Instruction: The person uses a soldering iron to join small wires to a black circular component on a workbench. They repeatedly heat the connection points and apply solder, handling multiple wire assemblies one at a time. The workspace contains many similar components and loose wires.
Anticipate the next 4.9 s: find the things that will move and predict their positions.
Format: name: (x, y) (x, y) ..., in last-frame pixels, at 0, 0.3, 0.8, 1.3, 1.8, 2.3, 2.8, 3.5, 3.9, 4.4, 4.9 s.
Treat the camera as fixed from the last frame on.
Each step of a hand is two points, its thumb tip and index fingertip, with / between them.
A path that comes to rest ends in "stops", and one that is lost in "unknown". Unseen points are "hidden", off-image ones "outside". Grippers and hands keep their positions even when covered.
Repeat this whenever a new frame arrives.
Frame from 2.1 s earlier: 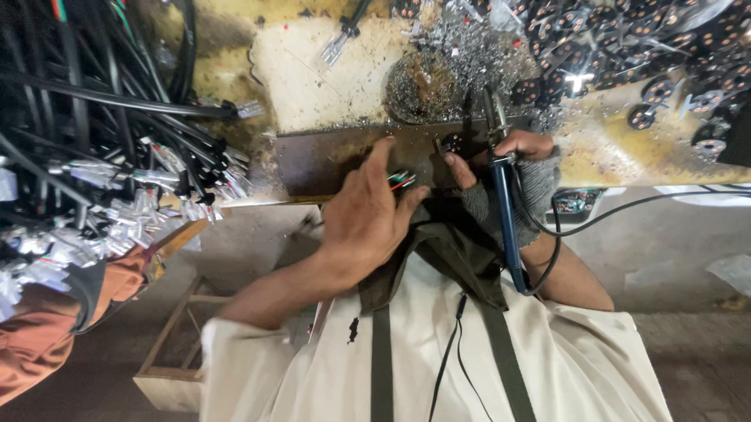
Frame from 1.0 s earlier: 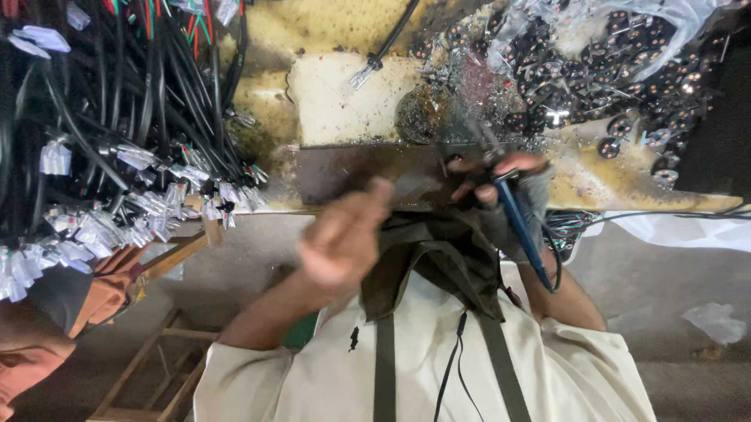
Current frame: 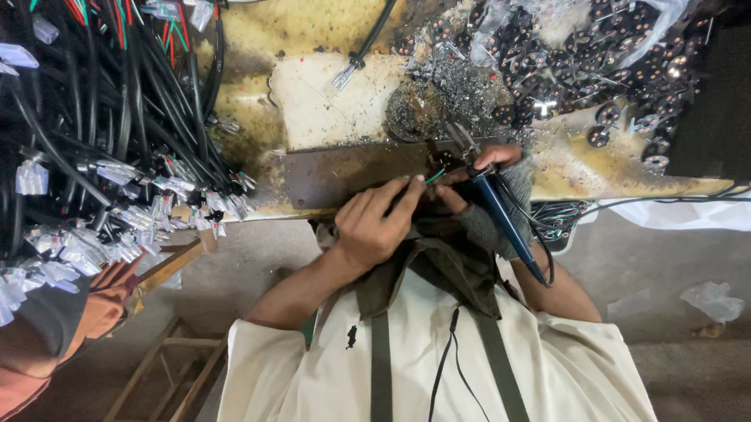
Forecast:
blue-handled soldering iron: (495, 205) (498, 204) (493, 204) (490, 215) (501, 204) (496, 208) (495, 211) (511, 241) (490, 252) (503, 251) (491, 249)
black cable with colored wires: (425, 184) (424, 193) (410, 184) (407, 183) (417, 194) (404, 197) (393, 146) (410, 189) (416, 189) (425, 186) (423, 188)
black circular component: (442, 161) (442, 161) (442, 161) (442, 161) (442, 161) (442, 161) (450, 169) (440, 186) stops
left hand: (404, 196)/(419, 178) (422, 201)/(423, 185) (421, 183)/(413, 177) (420, 181)/(414, 181) (427, 194)/(421, 183) (426, 194)/(416, 185) (408, 139)/(400, 136) (428, 185)/(420, 181) (429, 187)/(421, 180) (435, 190)/(422, 184) (435, 190)/(423, 182)
right hand: (442, 186)/(484, 161) (447, 188)/(491, 169) (448, 189)/(488, 167) (454, 180)/(496, 169) (447, 187)/(456, 189) (441, 187)/(443, 186) (457, 186)/(474, 168) (483, 211)/(501, 198) (468, 227)/(480, 227) (481, 227)/(497, 225) (470, 232)/(481, 229)

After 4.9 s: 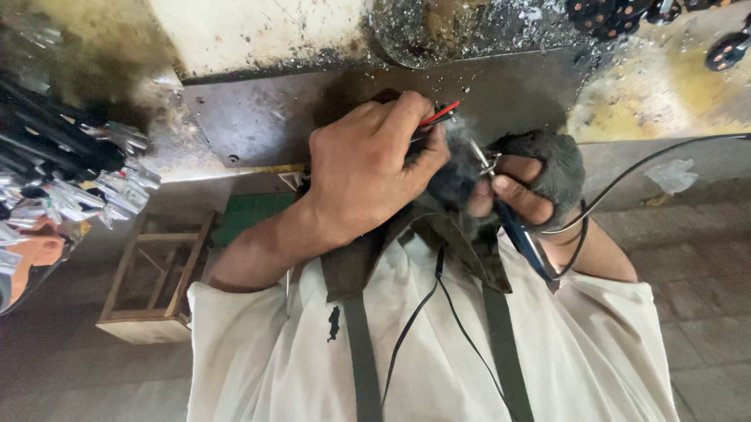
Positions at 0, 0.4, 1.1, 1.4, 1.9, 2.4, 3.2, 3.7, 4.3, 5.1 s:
blue-handled soldering iron: (508, 215) (530, 201) (536, 177) (512, 154) (479, 145) (514, 146) (492, 138) (457, 142) (479, 149) (535, 160)
black cable with colored wires: (422, 124) (422, 119) (419, 117) (422, 107) (414, 89) (423, 118) (370, 99) (398, 90) (400, 95) (400, 123)
black circular component: (447, 124) (447, 124) (450, 112) hidden hidden hidden (427, 121) (420, 96) (422, 100) (433, 108)
left hand: (439, 126)/(423, 116) (440, 124)/(424, 114) (431, 122)/(426, 96) (421, 116)/(420, 99) (419, 109)/(420, 86) (427, 118)/(425, 110) (403, 80)/(382, 88) (399, 93)/(390, 106) (398, 115)/(397, 109) (425, 109)/(407, 114)
right hand: (480, 183)/(501, 191) (507, 167)/(543, 168) (497, 139)/(511, 136) (453, 90)/(511, 75) (451, 79)/(446, 89) (445, 107)/(512, 78) (442, 81)/(497, 65) (486, 67)/(471, 99) (423, 128)/(469, 120) (497, 117)/(531, 98)

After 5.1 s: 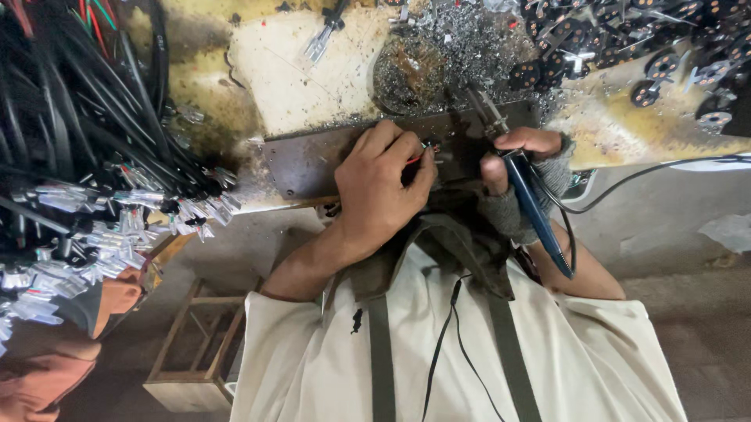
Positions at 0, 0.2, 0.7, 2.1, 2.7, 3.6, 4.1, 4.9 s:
blue-handled soldering iron: (523, 188) (530, 182) (545, 188) (489, 224) (502, 229) (509, 214) (536, 171) (496, 186)
right hand: (487, 157)/(511, 141) (491, 142)/(532, 134) (479, 147)/(536, 135) (473, 188)/(484, 192) (477, 190)/(486, 193) (486, 169)/(504, 164) (491, 129)/(503, 107) (487, 131)/(478, 113)

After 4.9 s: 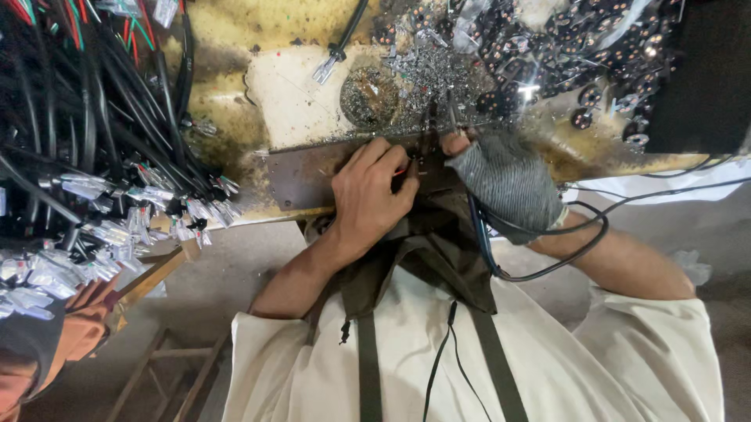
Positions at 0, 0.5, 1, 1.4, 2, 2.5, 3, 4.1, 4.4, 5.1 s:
blue-handled soldering iron: (472, 199) (503, 169) (475, 191) (473, 190) (471, 187) (473, 194) (501, 185) (492, 187) (489, 189) (488, 192)
black cable with colored wires: (399, 176) (402, 174) (402, 176) (362, 204) hidden hidden hidden hidden hidden hidden
black cable with colored wires: hidden hidden hidden hidden (136, 122) (118, 150) (422, 183) (416, 174) (411, 176) (409, 184)
left hand: (412, 173)/(400, 167) (414, 167)/(402, 167) (415, 169)/(402, 171) (374, 203)/(361, 186) (162, 140)/(157, 141) (92, 167)/(127, 154) (409, 202)/(408, 219) (412, 186)/(411, 169) (405, 188)/(408, 169) (408, 187)/(406, 174)
right hand: (461, 153)/(453, 136) (456, 139)/(486, 110) (432, 156)/(472, 143) (428, 159)/(465, 144) (435, 163)/(478, 127) (441, 166)/(461, 153) (453, 158)/(490, 139) (435, 180)/(445, 164) (429, 176)/(435, 166) (430, 171)/(468, 154)

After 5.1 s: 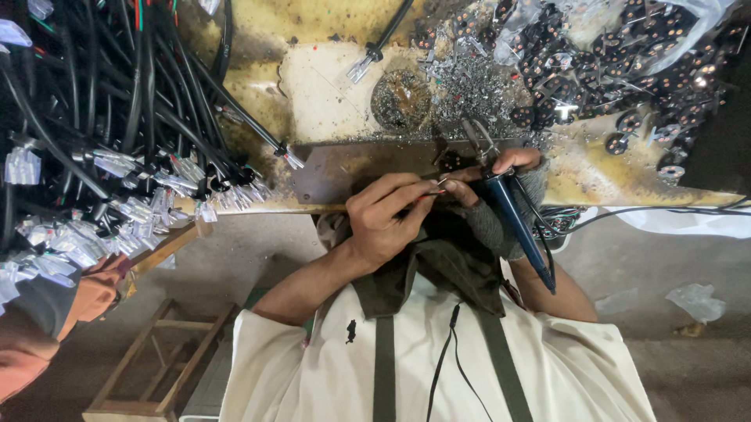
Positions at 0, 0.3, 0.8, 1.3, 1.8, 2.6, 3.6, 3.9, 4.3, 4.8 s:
blue-handled soldering iron: (509, 207) (509, 204) (480, 205) (488, 221) (493, 257) (506, 248) (508, 248) (518, 213) (499, 205) (507, 199)
black cable with colored wires: (429, 190) (415, 193) (371, 122) (405, 185) (417, 186) (422, 186) (423, 183) (423, 179) (421, 178) (431, 176)
black circular component: (451, 161) (451, 161) (451, 165) (450, 183) (444, 187) (444, 187) (444, 187) (440, 177) (437, 182) (421, 164)
left hand: (428, 193)/(428, 180) (426, 187)/(424, 178) (392, 118)/(380, 123) (429, 184)/(426, 176) (432, 186)/(425, 179) (437, 186)/(430, 176) (437, 185)/(427, 176) (436, 184)/(425, 175) (436, 183)/(423, 172) (425, 185)/(431, 174)
right hand: (451, 180)/(493, 167) (449, 187)/(460, 177) (442, 188)/(477, 166) (446, 202)/(486, 171) (469, 215)/(482, 213) (479, 212)/(493, 211) (483, 214)/(495, 212) (473, 182)/(493, 171) (451, 165)/(473, 159) (448, 164)/(494, 148)

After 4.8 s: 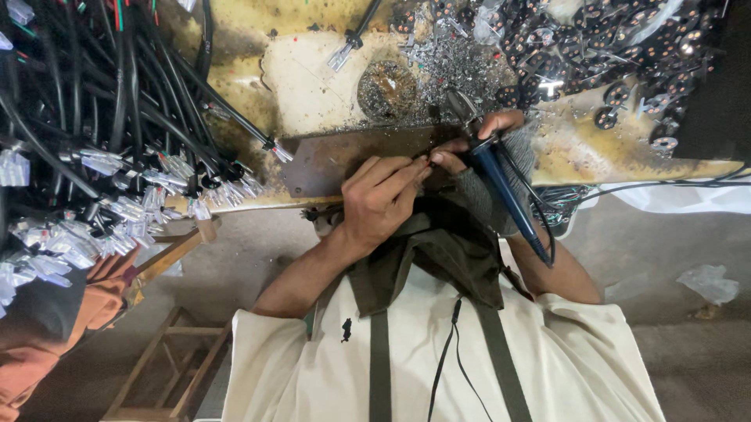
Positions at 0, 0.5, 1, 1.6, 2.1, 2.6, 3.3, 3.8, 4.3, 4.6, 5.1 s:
blue-handled soldering iron: (500, 182) (494, 186) (483, 204) (458, 207) (472, 209) (477, 244) (497, 240) (477, 242) (490, 228) (468, 220) (505, 96)
black cable with colored wires: (422, 163) (363, 128) (382, 174) (387, 187) (395, 175) (397, 177) (401, 175) (399, 173) stops
black circular component: (410, 150) (389, 129) (408, 163) stops
left hand: (417, 172)/(421, 161) (379, 114)/(367, 126) (402, 160)/(391, 162) (411, 186)/(409, 182) (410, 172)/(401, 166) (413, 172)/(400, 171) (414, 170)/(398, 169) stops
right hand: (439, 151)/(483, 132) (432, 166)/(454, 152) (420, 187)/(452, 173) (423, 178)/(433, 176) (448, 181)/(466, 166) (457, 218)/(466, 221) (469, 202)/(475, 202) (442, 220)/(457, 219) (462, 209)/(477, 206) (442, 191)/(464, 190) (508, 26)/(507, 33)

